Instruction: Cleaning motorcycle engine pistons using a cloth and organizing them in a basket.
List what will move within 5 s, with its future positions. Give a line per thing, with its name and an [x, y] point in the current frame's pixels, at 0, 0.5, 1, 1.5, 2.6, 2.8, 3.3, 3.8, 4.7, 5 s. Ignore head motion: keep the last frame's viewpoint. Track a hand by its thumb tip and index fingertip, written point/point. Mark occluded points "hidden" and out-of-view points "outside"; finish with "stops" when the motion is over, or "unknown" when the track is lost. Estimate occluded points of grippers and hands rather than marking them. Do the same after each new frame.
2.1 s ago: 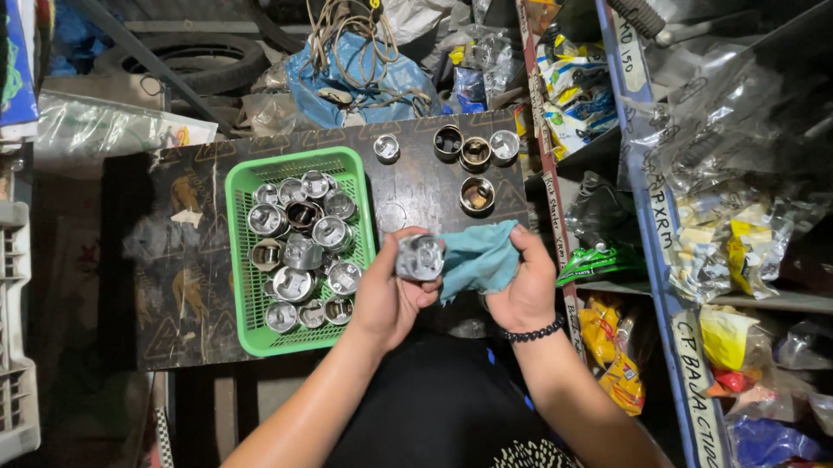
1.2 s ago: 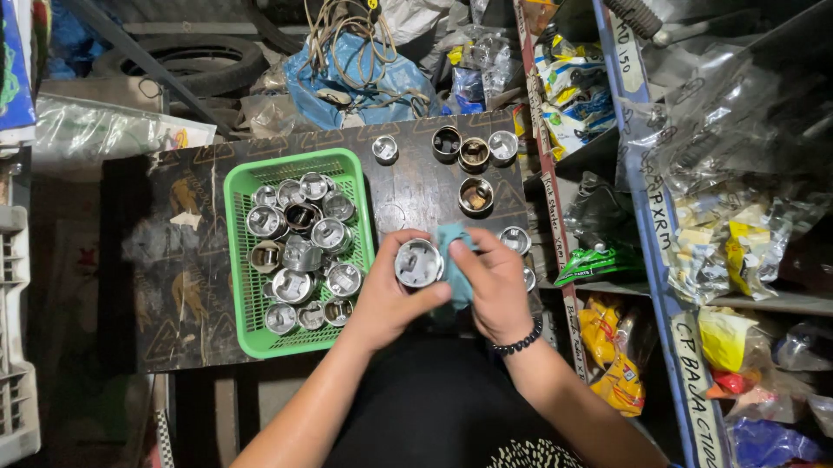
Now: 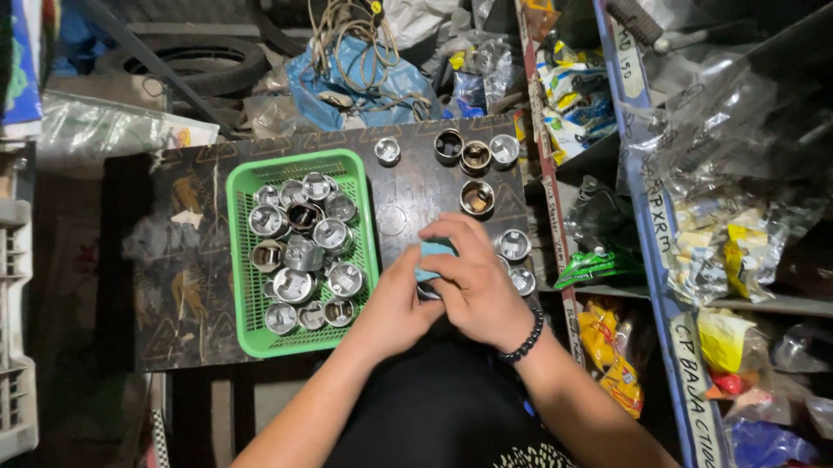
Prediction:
light blue cloth: [433, 257] [484, 259] [459, 271] [441, 281] [424, 301] [424, 293] [398, 308] [425, 296] [383, 311] [340, 301]
silver piston: [428, 281] [427, 265] [412, 267] [410, 264] [405, 291] [402, 289] [398, 293] [408, 285] [344, 294] [310, 303]
left hand: [448, 306]/[442, 267] [448, 296]/[435, 242] [408, 270]/[430, 233] [398, 235]/[419, 250] [399, 261]/[417, 270] [392, 257]/[415, 264] [396, 262]/[412, 267] [402, 262]/[416, 261] [352, 297]/[345, 277] [325, 303]/[308, 290]
right hand: [439, 264]/[423, 264] [516, 223]/[508, 218] [458, 250]/[454, 234] [429, 266]/[433, 257] [404, 278]/[420, 287] [395, 293]/[418, 300] [382, 302]/[407, 309] [419, 282]/[425, 282] [366, 302]/[380, 299] [335, 315]/[329, 293]

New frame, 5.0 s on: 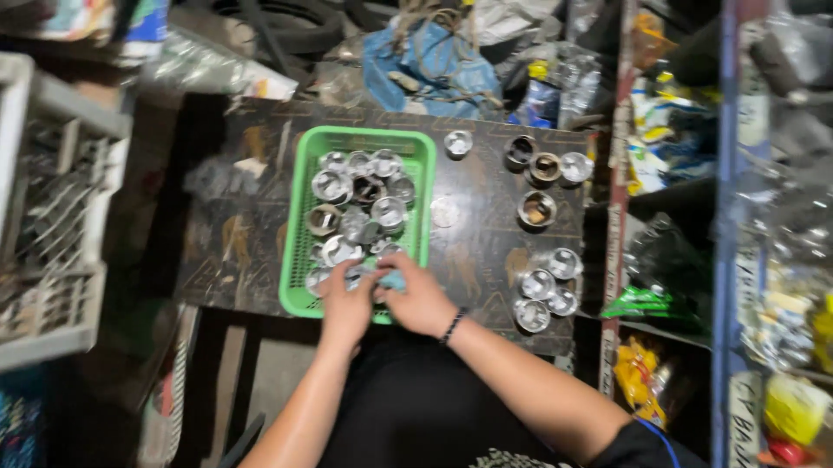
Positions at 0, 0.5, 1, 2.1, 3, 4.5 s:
light blue cloth: [392, 281] [427, 297] [423, 300] [414, 300] [510, 258] [518, 258]
silver piston: [361, 276] [348, 289] [352, 290] [347, 286] [375, 277] [375, 277]
left hand: [376, 279]/[361, 263] [359, 292]/[343, 276] [356, 290]/[348, 276] [358, 282]/[337, 278] [497, 243]/[482, 212] [524, 224]/[502, 201]
right hand: [385, 293]/[382, 270] [375, 304]/[359, 284] [370, 308]/[360, 290] [366, 304]/[353, 289] [514, 246]/[530, 216] [530, 232]/[549, 207]

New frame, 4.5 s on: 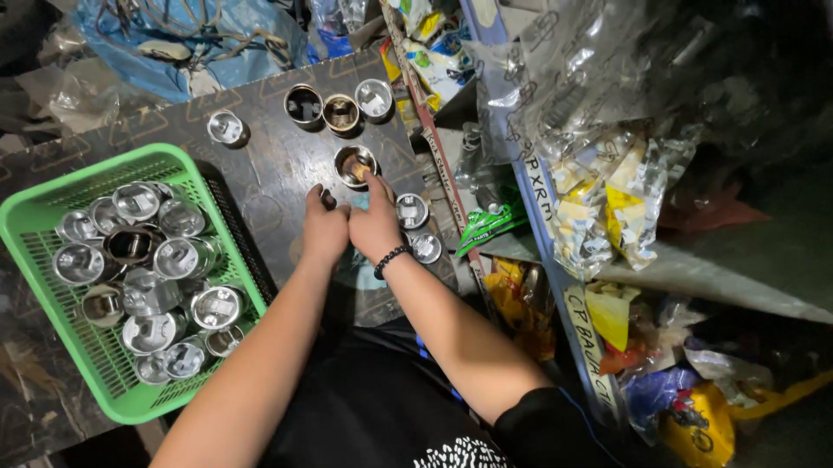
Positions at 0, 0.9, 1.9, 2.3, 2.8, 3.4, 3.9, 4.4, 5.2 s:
light blue cloth: [361, 241] [344, 265] [361, 295] [356, 240] [331, 250] [277, 314] [360, 233] [362, 227] [263, 285]
large brown-stained piston: [355, 166] [341, 208] [312, 261] [320, 263] [303, 261] [295, 252] [293, 243] [297, 261] hidden
left hand: [348, 205]/[319, 187] [337, 222]/[323, 200] [338, 290]/[300, 235] [333, 293]/[299, 231] [303, 278]/[298, 237] [264, 254]/[300, 251] [257, 235]/[289, 232] [251, 248]/[314, 218] [246, 232]/[288, 224]
right hand: [359, 210]/[366, 173] [350, 233]/[356, 203] [374, 254]/[367, 216] [404, 222]/[380, 201] [321, 256]/[322, 277] [282, 318]/[270, 279] [385, 211]/[368, 203] [381, 204]/[376, 191] [272, 339]/[238, 298]

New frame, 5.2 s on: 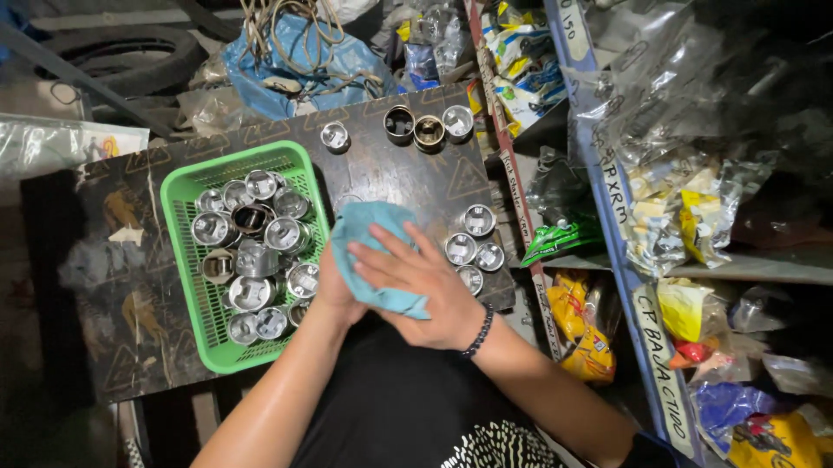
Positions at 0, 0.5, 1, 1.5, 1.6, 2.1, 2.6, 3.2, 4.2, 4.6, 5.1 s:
light blue cloth: [372, 252] [381, 254] [387, 258] [380, 253] [388, 259] [371, 267] [360, 286] [370, 285] [314, 294] [327, 303] [337, 285]
left hand: [348, 214]/[381, 214] [354, 223]/[378, 234] [357, 221]/[378, 237] [359, 230]/[378, 246] [368, 237]/[385, 251] [361, 240]/[382, 256] [357, 237]/[381, 256] [355, 237]/[384, 259] [340, 245]/[367, 252] [343, 252]/[369, 256] [369, 233]/[383, 231]
right hand: [370, 302]/[353, 258] [382, 290]/[371, 252] [386, 289]/[377, 247] [384, 303]/[378, 258] [387, 292]/[396, 229] [385, 311]/[364, 276] [382, 326]/[363, 287] [394, 310]/[375, 279] [331, 338]/[330, 296] [333, 299]/[339, 281] [330, 311]/[342, 248]

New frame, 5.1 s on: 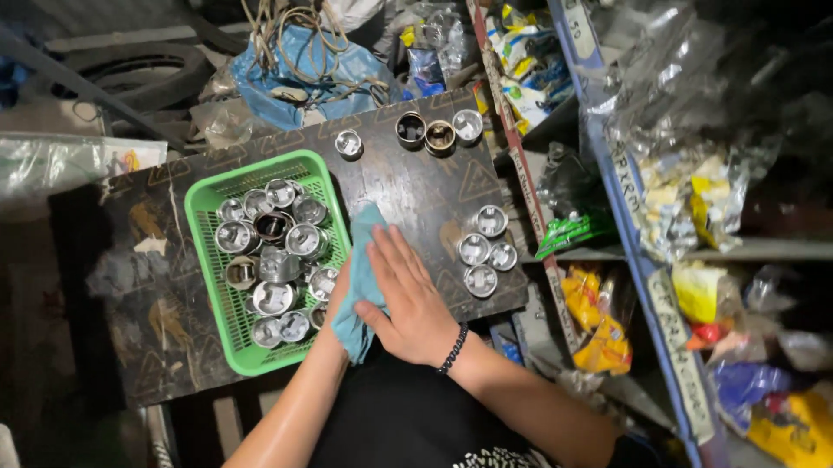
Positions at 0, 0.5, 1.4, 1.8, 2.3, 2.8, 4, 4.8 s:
light blue cloth: [361, 283] [366, 273] [322, 262] [333, 268] [394, 258] [382, 241] [361, 265] [375, 240]
left hand: [386, 234]/[398, 233] [368, 263]/[381, 259] [320, 321]/[339, 317] [337, 324]/[355, 318] [386, 324]/[402, 318] [377, 325]/[394, 318] [369, 267]/[393, 267] [346, 247]/[380, 253]
right hand: [355, 309]/[364, 248] [359, 277]/[368, 213] [311, 306]/[338, 240] [330, 305]/[351, 238] [392, 273]/[407, 211] [391, 289]/[391, 221] [372, 275]/[371, 251] [399, 278]/[390, 252]

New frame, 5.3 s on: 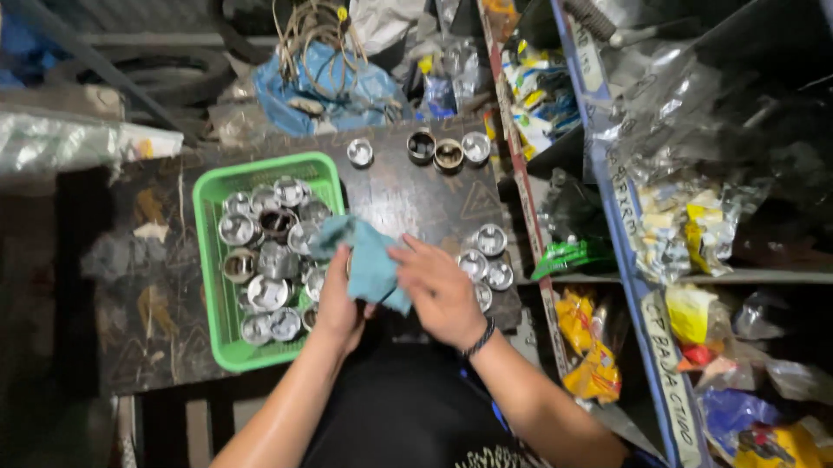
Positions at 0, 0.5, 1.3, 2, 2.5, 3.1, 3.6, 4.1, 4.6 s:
light blue cloth: [368, 261] [419, 248] [417, 255] [396, 251] [401, 250] [389, 251] [401, 258] [388, 271] [383, 254]
large brown-stained piston: hidden [385, 266] [391, 250] [367, 255] [379, 275] [373, 272] [383, 279] [372, 266] [362, 254]
left hand: [340, 240]/[368, 255] [402, 287]/[369, 230] [402, 286]/[379, 227] [327, 240]/[367, 238] [335, 226]/[375, 240] [354, 225]/[374, 234] [365, 238]/[378, 249] [364, 247]/[367, 248] [367, 279]/[346, 234]
right hand: [394, 282]/[390, 273] [443, 232]/[433, 236] [439, 256]/[412, 252] [399, 272]/[385, 252] [410, 266]/[393, 246] [397, 269]/[382, 248] [398, 265]/[389, 254] [400, 261]/[380, 259] [396, 245]/[371, 246]

